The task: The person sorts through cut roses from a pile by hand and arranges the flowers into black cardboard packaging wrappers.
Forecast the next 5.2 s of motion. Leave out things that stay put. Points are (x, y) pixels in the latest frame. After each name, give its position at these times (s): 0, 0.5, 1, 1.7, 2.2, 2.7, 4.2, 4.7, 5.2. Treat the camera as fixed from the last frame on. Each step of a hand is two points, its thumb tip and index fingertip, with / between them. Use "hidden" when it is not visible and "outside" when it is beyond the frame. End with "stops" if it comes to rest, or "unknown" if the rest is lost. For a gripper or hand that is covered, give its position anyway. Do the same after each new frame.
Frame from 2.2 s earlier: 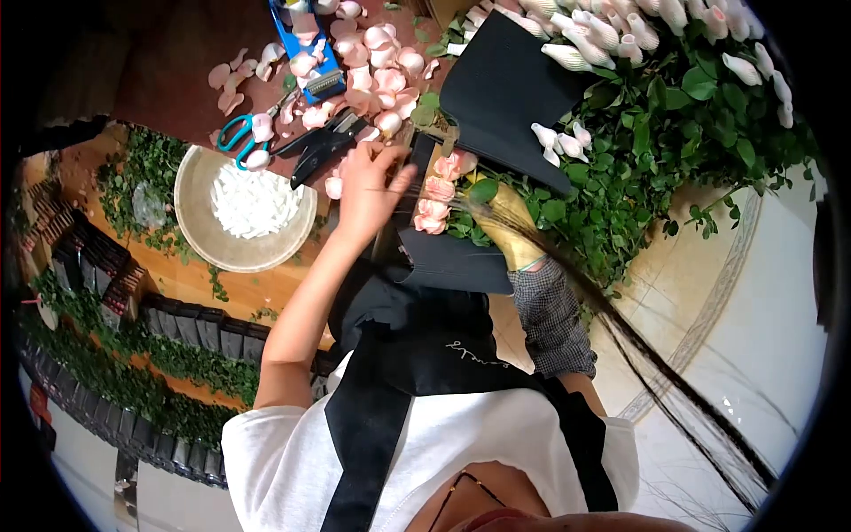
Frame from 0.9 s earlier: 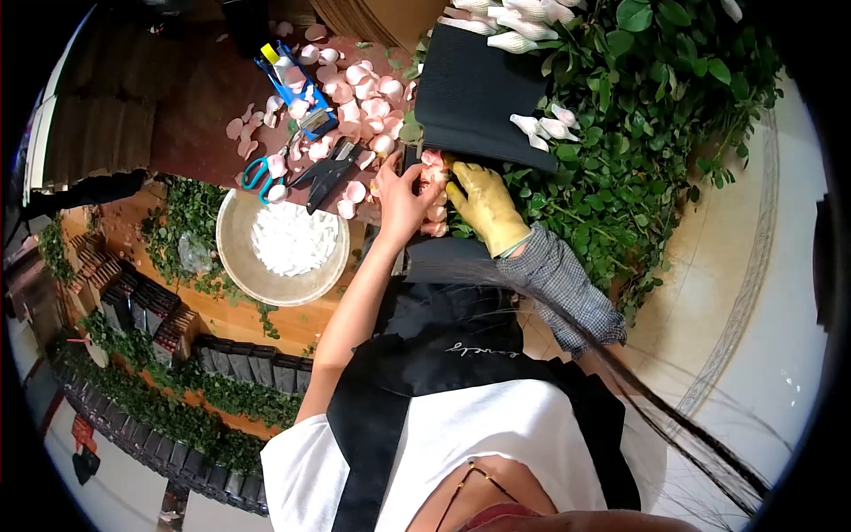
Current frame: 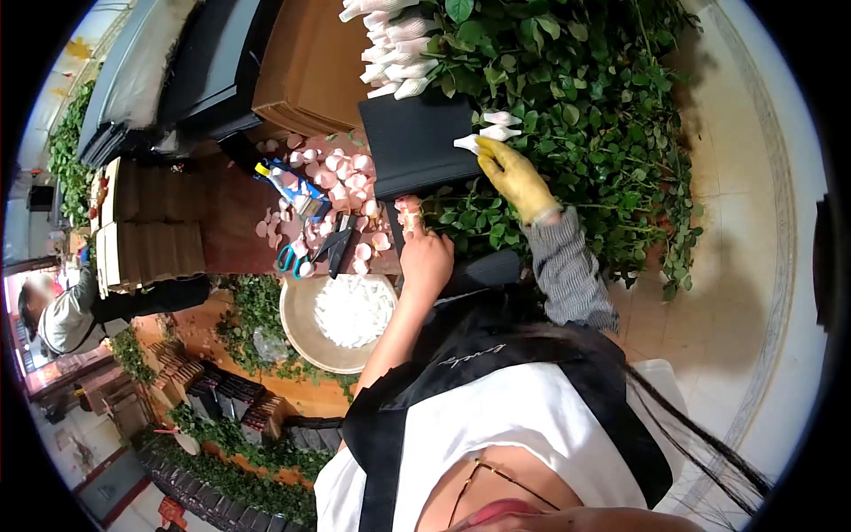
black corrugated cardboard sheet: (419, 141) (426, 123) (452, 234) (441, 213) (439, 217) (449, 234) (427, 178) (431, 197) (434, 201)
small brown cardboard piece: hidden hidden hidden (102, 262) (98, 264) (129, 269) (425, 221) stops
rose with white net sleeve: hidden hidden hidden hidden hidden hidden outside outside (593, 53)
left hand: (445, 236)/(430, 237) (449, 241)/(430, 242) (333, 298)/(335, 282) (124, 250)/(109, 259) (127, 251)/(116, 265) (147, 279)/(105, 283) (430, 248)/(419, 252) (431, 248)/(420, 239) (433, 247)/(423, 239)
right hand: (481, 158)/(479, 136) (545, 133)/(533, 94) (437, 239)/(412, 206) (437, 242)/(416, 206) (437, 242)/(416, 205) (437, 242)/(414, 206) (435, 248)/(419, 210) outside (655, 127)/(657, 108)

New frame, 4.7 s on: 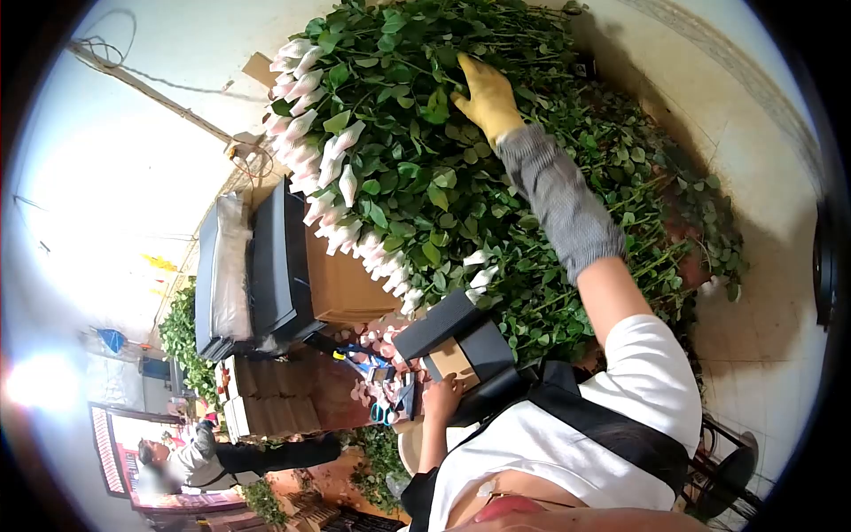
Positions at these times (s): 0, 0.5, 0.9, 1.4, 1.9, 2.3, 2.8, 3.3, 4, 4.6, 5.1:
rose with white net sleeve: (406, 104) (478, 175) (541, 210) (537, 255) hidden hidden hidden hidden hidden hidden hidden
rose with white net sleeve: hidden hidden hidden hidden hidden hidden (414, 108) (393, 125) (411, 158) hidden hidden
right hand: (455, 92)/(464, 56) (570, 183)/(555, 168) (592, 196)/(580, 173) (551, 248)/(554, 241) (495, 142)/(492, 120) (434, 65)/(428, 35) (449, 96)/(441, 78) (435, 96)/(425, 73) (439, 96)/(424, 73) (544, 239)/(535, 237) (543, 239)/(532, 229)

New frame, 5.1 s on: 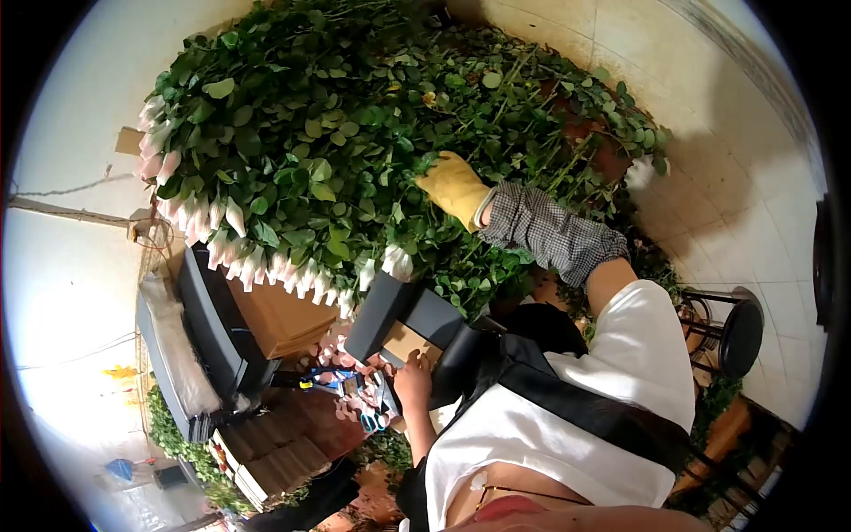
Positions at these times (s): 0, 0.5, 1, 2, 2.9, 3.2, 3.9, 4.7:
black corrugated cardboard sheet: (412, 317) (412, 314) (410, 318) (399, 321) (391, 314) stops
rose with white net sleeve: (425, 193) (427, 176) (434, 156) (484, 279) (458, 295) hidden hidden hidden
rose with white net sleeve: hidden hidden hidden hidden hidden (233, 99) (252, 101) (378, 275)
right hand: (438, 189)/(424, 184) (441, 168)/(433, 159) (456, 131)/(450, 127) (509, 271)/(506, 273) (450, 174)/(450, 163) (304, 96)/(286, 73) (300, 87)/(280, 75) (397, 231)/(394, 237)

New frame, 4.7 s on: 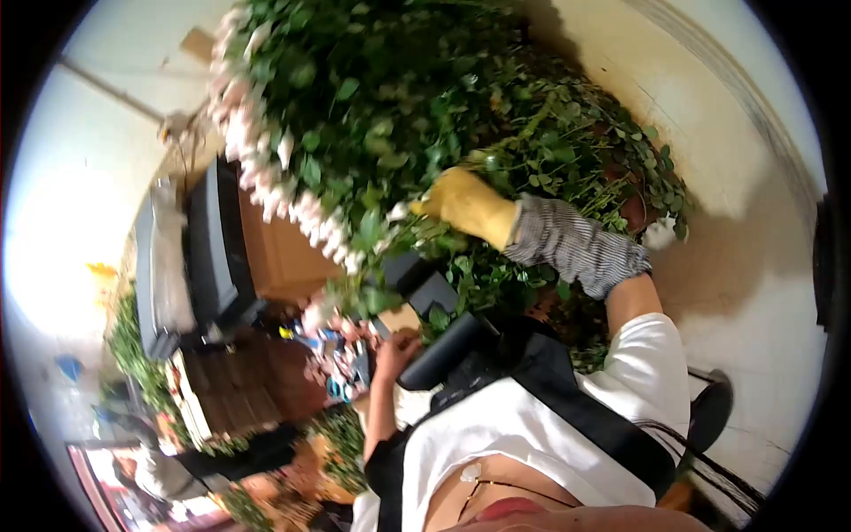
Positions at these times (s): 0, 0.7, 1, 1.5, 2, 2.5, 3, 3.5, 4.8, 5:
rose with white net sleeve: (406, 239) (478, 280) (458, 293) hidden hidden hidden hidden hidden hidden hidden
rose with white net sleeve: hidden hidden hidden (370, 180) (461, 277) (467, 279) (445, 199) hidden hidden hidden
rose with white net sleeve: hidden hidden hidden hidden hidden hidden hidden (448, 159) (462, 267) (464, 275)
left hand: (419, 342)/(416, 337) (417, 346)/(412, 331) (412, 339)/(407, 328) (412, 341)/(411, 327) (413, 337)/(409, 327) stops
right hand: (438, 204)/(433, 209) (502, 275)/(495, 272) (446, 196)/(427, 175) (400, 153)/(376, 155) (484, 274)/(482, 274) (482, 277)/(481, 280) (492, 187)/(473, 175) (457, 147)/(451, 131) (501, 253)/(482, 250) (494, 264)/(483, 259)

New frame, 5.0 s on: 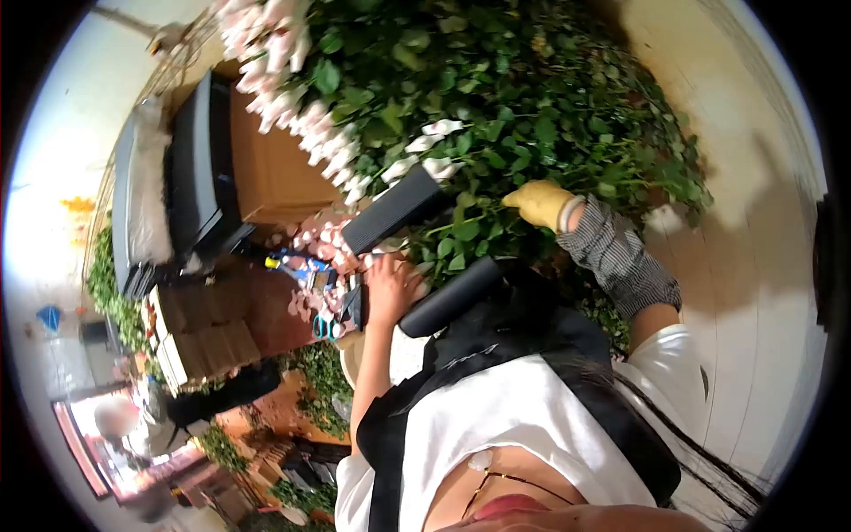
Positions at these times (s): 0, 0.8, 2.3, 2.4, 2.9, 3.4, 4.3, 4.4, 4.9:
rose with white net sleeve: hidden hidden outside outside (417, 59) (461, 109) (481, 217) (480, 215) hidden
left hand: (419, 276)/(410, 265) (418, 279)/(405, 255) (419, 276)/(403, 252) (419, 274)/(401, 250) (418, 277)/(399, 251) (418, 275)/(399, 251) stops
right hand: (520, 209)/(507, 201) (525, 224)/(521, 220) outside outside (471, 42)/(453, 29) (528, 113)/(497, 93) (513, 204)/(502, 198) (518, 204)/(507, 197) (415, 245)/(417, 237)

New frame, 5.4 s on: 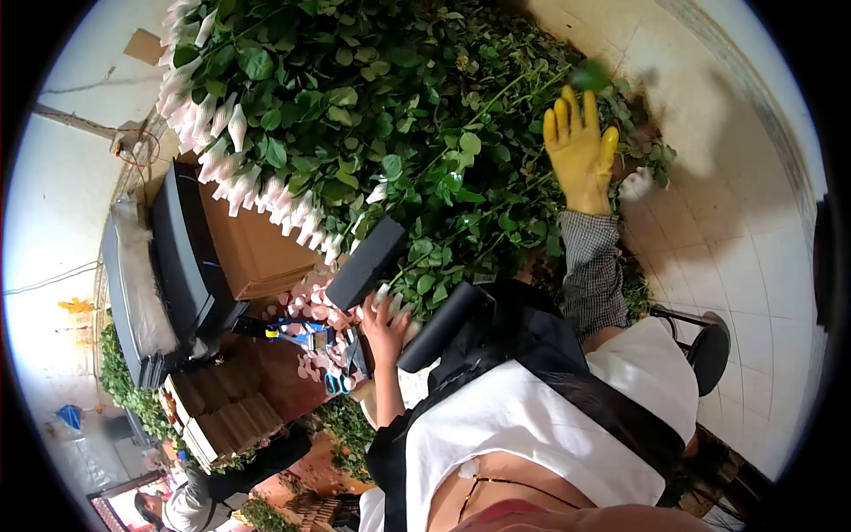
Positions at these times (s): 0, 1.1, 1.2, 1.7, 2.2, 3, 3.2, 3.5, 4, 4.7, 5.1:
rose with white net sleeve: hidden (412, 93) (414, 81) (462, 104) (439, 94) (395, 147) (438, 246) (433, 253) (415, 255) stops
left hand: (407, 315)/(390, 298) (406, 314)/(390, 297) (407, 315)/(390, 297) (405, 315)/(390, 296) (407, 314)/(391, 297) (407, 313)/(387, 297) (410, 314)/(389, 300) (407, 314)/(387, 299) (406, 338)/(401, 344) (399, 323)/(392, 331) (380, 331)/(380, 340)
right hand: (614, 127)/(583, 92) (450, 76)/(437, 65) (456, 73)/(441, 62) (467, 118)/(460, 103) (455, 87)/(436, 75) (461, 101)/(450, 100) (473, 205)/(464, 207) (463, 213)/(460, 207) (407, 327)/(394, 320) (413, 307)/(418, 298) (415, 306)/(415, 295)

